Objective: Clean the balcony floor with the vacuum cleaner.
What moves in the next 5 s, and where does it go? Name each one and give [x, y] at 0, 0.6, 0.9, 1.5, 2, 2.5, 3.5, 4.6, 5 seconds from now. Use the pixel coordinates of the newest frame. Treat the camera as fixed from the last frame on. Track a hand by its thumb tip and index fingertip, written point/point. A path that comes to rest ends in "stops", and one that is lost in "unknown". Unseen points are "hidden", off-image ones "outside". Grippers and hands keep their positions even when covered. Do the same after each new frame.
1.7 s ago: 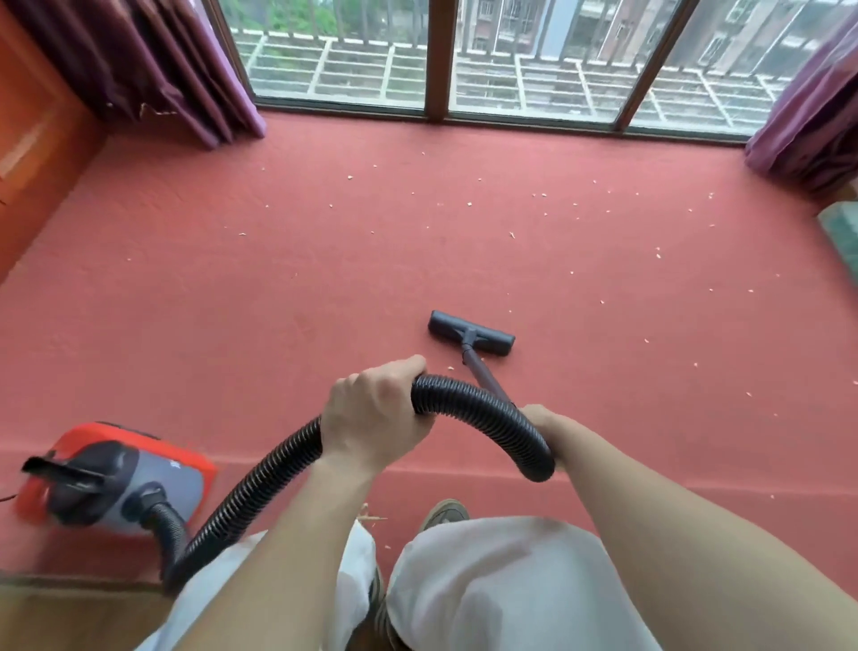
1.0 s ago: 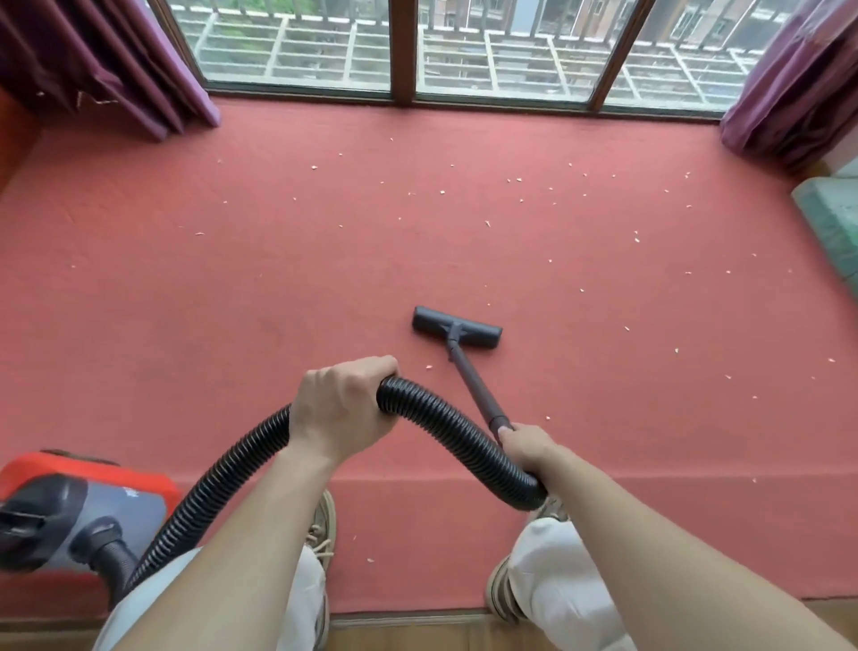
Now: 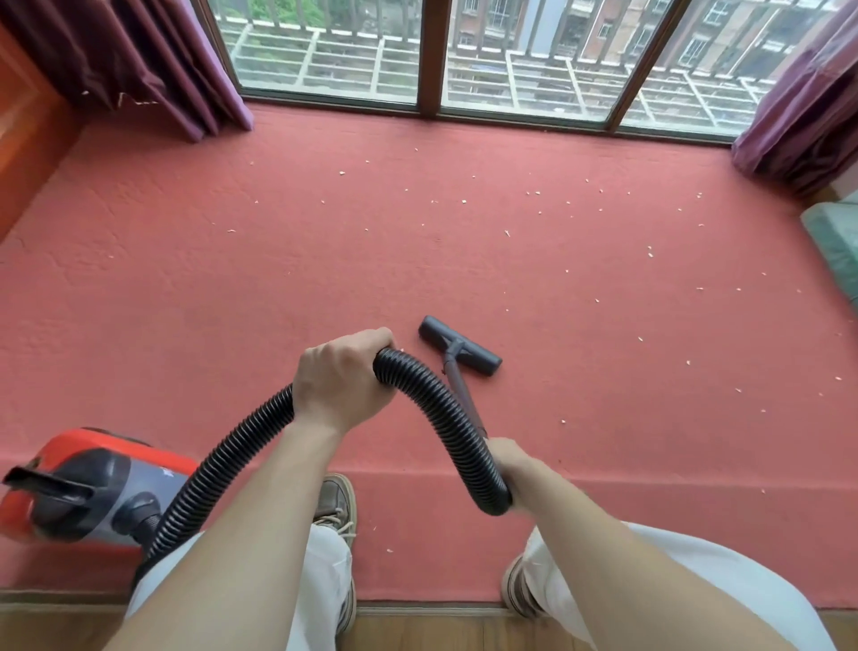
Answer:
black vacuum hose with wand and floor nozzle: [463, 436] [462, 473] [432, 489] [537, 454] [540, 397] [566, 388] [685, 371] [665, 350] [640, 341]
left hand: [391, 362]/[384, 364] [414, 372]/[398, 375] [374, 390]/[366, 388] [451, 380]/[449, 377] [455, 365]/[451, 362] [507, 397]/[494, 390] [662, 360]/[644, 353] [643, 325]/[633, 326] [628, 306]/[625, 310]
right hand: [476, 454]/[475, 468] [473, 502]/[469, 517] [444, 534]/[439, 548] [559, 477]/[559, 488] [558, 368]/[555, 375] [558, 333]/[554, 321] [681, 342]/[684, 359] [660, 346]/[654, 358] [636, 340]/[628, 342]

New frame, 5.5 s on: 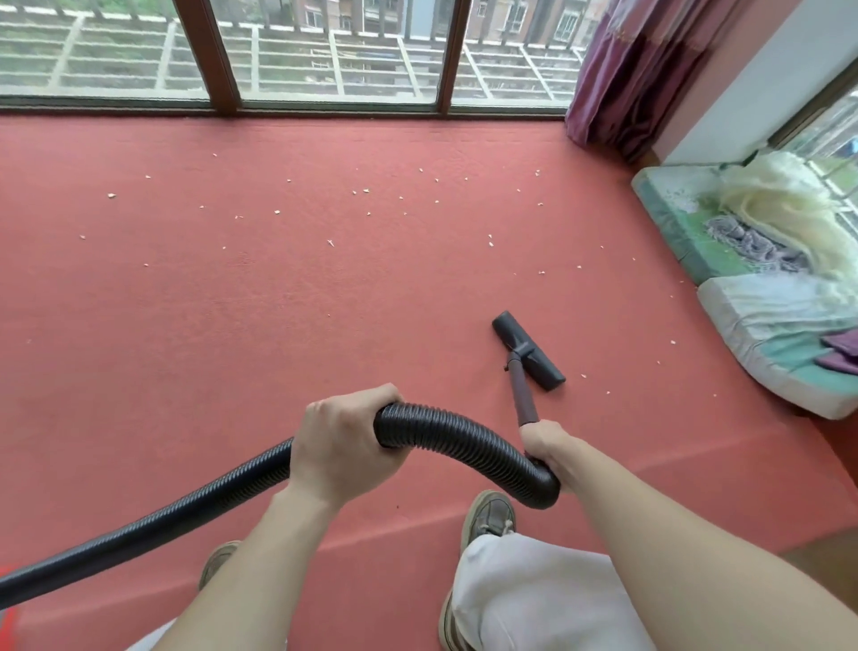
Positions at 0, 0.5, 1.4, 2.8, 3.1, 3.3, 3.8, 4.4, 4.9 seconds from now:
black vacuum hose with wand and floor nozzle: [489, 452] [515, 439] [535, 453] [285, 586] [338, 531] [381, 483] [293, 550] [347, 510] [263, 556]
left hand: [402, 425]/[397, 423] [447, 405]/[432, 405] [460, 410]/[455, 414] [230, 409]/[221, 423] [255, 406]/[245, 418] [275, 401]/[271, 406] [258, 393]/[250, 405] [264, 400]/[254, 412] [237, 391]/[220, 411]
right hand: [534, 440]/[524, 446] [532, 435]/[525, 434] [579, 443]/[563, 443] unknown

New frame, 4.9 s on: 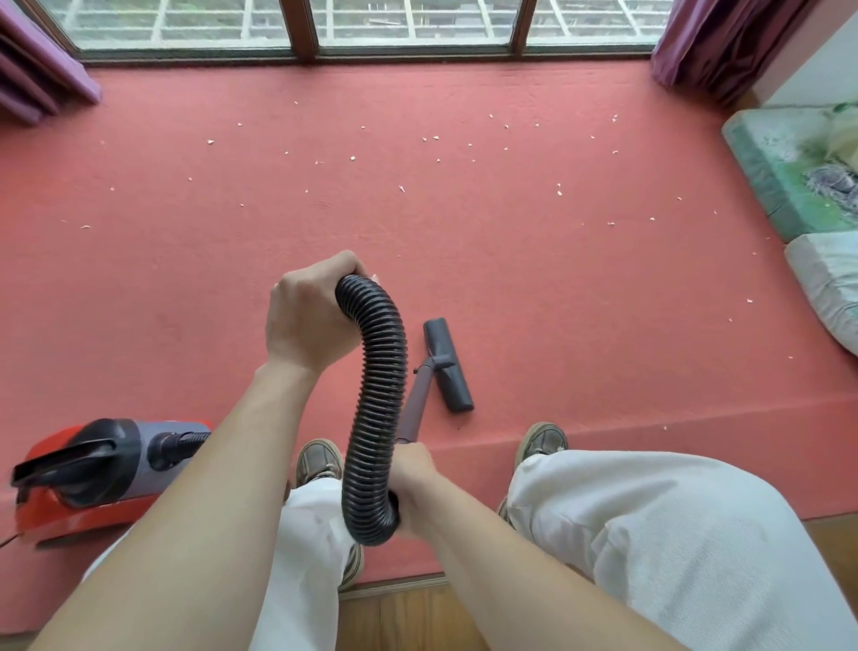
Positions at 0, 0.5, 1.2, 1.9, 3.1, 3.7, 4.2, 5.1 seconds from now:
black vacuum hose with wand and floor nozzle: [377, 416] [484, 457] [511, 579] [521, 587] [621, 451] [793, 414] [818, 402] outside
left hand: [368, 277]/[355, 291] [421, 373]/[409, 374] [437, 533]/[428, 528] [438, 536]/[434, 519] [546, 395]/[540, 404] [713, 371]/[699, 358] [748, 351]/[733, 341] [831, 311]/[817, 301]
right hand: [380, 463]/[373, 458] [497, 447]/[522, 429] [494, 561]/[504, 531] [503, 566]/[511, 542] [599, 381]/[593, 349] [769, 372]/[759, 371] [787, 372]/[775, 373] [811, 333]/[800, 336]

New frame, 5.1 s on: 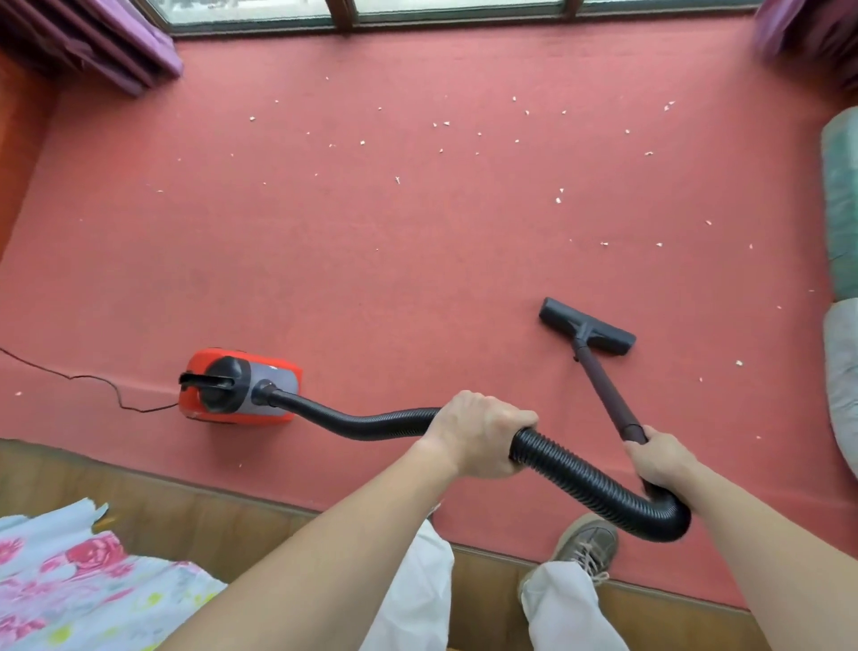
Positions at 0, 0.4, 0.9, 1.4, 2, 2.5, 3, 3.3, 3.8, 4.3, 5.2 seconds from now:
black vacuum hose with wand and floor nozzle: [603, 494] [659, 502] [777, 588] [835, 532] [793, 622] [733, 572] [458, 571] [420, 568] [563, 526] [675, 455] [845, 338]
red and grey vacuum canister: [241, 387] [241, 387] [241, 387] [241, 387] [241, 387] [241, 387] [241, 387] [241, 387] [241, 387] [241, 387] [518, 290]
left hand: [522, 449]/[514, 437] [581, 450]/[574, 438] [717, 504]/[715, 487] [771, 466]/[766, 450] [754, 503]/[760, 493] [686, 487]/[680, 475] [458, 473]/[466, 464] [429, 468]/[438, 459] [527, 446]/[530, 439] [627, 392]/[625, 383] [824, 269]/[823, 259]
right hand: [631, 444]/[633, 441] [689, 449]/[691, 445] [789, 529]/[773, 518] outside/[853, 499] [828, 605]/[823, 586] [774, 569]/[765, 570] [489, 589]/[511, 584] [444, 578]/[458, 567] [596, 506]/[591, 504] [698, 443]/[690, 445] [846, 336]/[836, 344]

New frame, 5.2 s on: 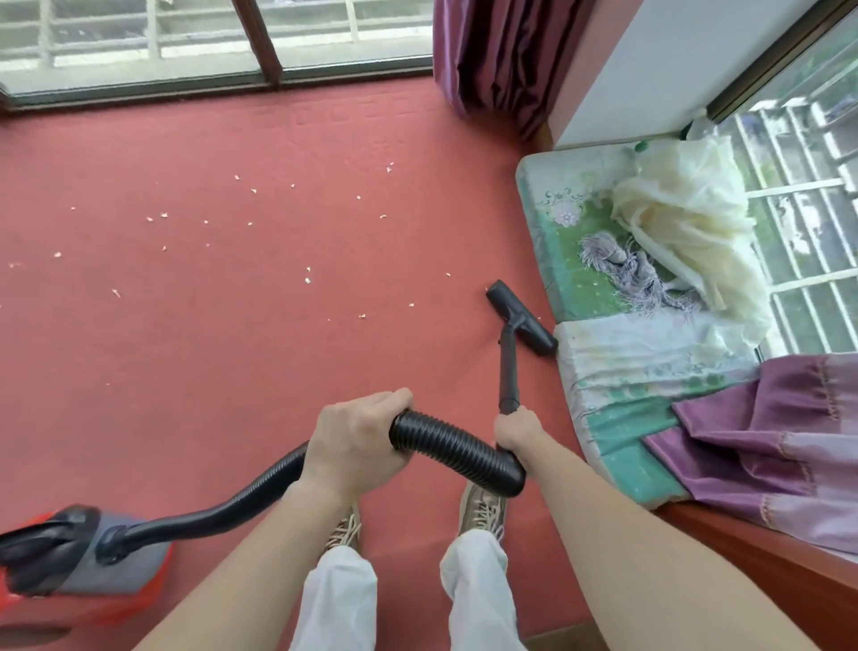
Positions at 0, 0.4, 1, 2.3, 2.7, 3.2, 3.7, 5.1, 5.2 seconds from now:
black vacuum hose with wand and floor nozzle: [472, 456] [471, 498] [455, 508] [339, 502] [344, 446] [338, 426] [335, 431] [416, 298] [435, 300]
red and grey vacuum canister: [80, 561] [118, 556] [71, 585] [45, 609] [45, 609] [45, 609] [45, 609] [80, 533] [89, 518]
left hand: [398, 437]/[398, 425] [397, 464]/[393, 451] [360, 491]/[356, 474] [197, 523]/[187, 514] [202, 468]/[191, 457] [204, 458]/[190, 450] [204, 447]/[193, 437] [313, 268]/[300, 261] [338, 264]/[326, 254]
right hand: [501, 424]/[506, 421] [505, 452]/[511, 425] [485, 446]/[487, 429] [395, 468]/[398, 459] [386, 415]/[396, 409] [379, 388]/[388, 381] [373, 389]/[371, 382] [444, 290]/[441, 286] [458, 296]/[455, 296]

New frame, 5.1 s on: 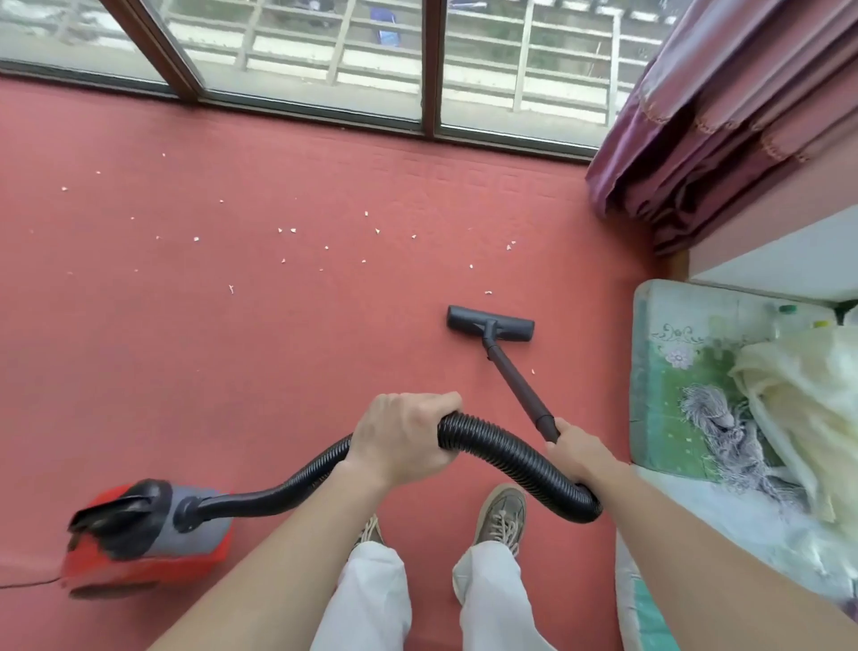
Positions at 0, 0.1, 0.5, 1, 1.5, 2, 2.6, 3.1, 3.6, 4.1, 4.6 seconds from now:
black vacuum hose with wand and floor nozzle: [530, 470] [549, 480] [565, 523] [572, 493] [530, 405] [514, 353] [543, 326] [558, 271] [524, 279] [436, 260] [426, 259]
red and grey vacuum canister: [147, 534] [158, 523] [196, 451] [213, 434] [211, 432] stops
left hand: [452, 437]/[441, 423] [476, 440]/[467, 423] [512, 458]/[513, 440] [503, 431]/[499, 416] [447, 380]/[438, 369] [431, 320]/[424, 306] [471, 268]/[466, 254] [488, 234]/[481, 223] [436, 257]/[428, 244] [346, 264]/[333, 256] [335, 265]/[323, 259]
right hand: [550, 444]/[544, 432] [562, 458]/[557, 450] [568, 513]/[567, 498] [575, 483]/[572, 473] [558, 385]/[555, 378] [525, 352]/[527, 347] [552, 334]/[553, 335] [569, 269]/[570, 269] [534, 275]/[523, 276] [452, 251]/[450, 251] [440, 251]/[442, 249]

